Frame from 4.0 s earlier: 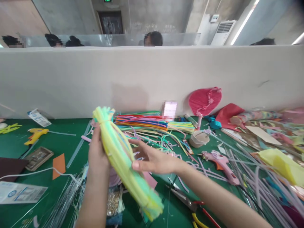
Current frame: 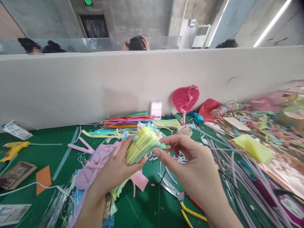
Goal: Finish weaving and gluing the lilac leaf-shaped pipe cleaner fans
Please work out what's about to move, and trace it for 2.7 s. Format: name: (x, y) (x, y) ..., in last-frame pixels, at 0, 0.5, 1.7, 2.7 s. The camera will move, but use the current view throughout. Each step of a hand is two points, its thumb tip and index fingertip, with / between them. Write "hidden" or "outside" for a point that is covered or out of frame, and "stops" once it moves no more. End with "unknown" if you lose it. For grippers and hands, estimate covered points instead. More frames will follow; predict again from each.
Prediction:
bundle of yellow and mint pipe cleaners: (134, 155) (133, 158) (123, 164) (124, 160)
left hand: (144, 157)/(137, 142) (145, 157)/(135, 135) (139, 154)/(137, 140) (135, 140)/(129, 133)
right hand: (155, 149)/(159, 147) (161, 142)/(164, 137) (168, 101)/(173, 105) (134, 124)/(140, 117)

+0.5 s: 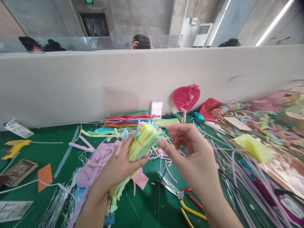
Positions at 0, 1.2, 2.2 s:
bundle of yellow and mint pipe cleaners: (134, 157) (124, 163) (125, 159)
left hand: (146, 156)/(136, 134) (139, 153)/(137, 139) (136, 139)/(129, 132)
right hand: (162, 141)/(165, 136) (169, 100)/(174, 104) (135, 123)/(141, 116)

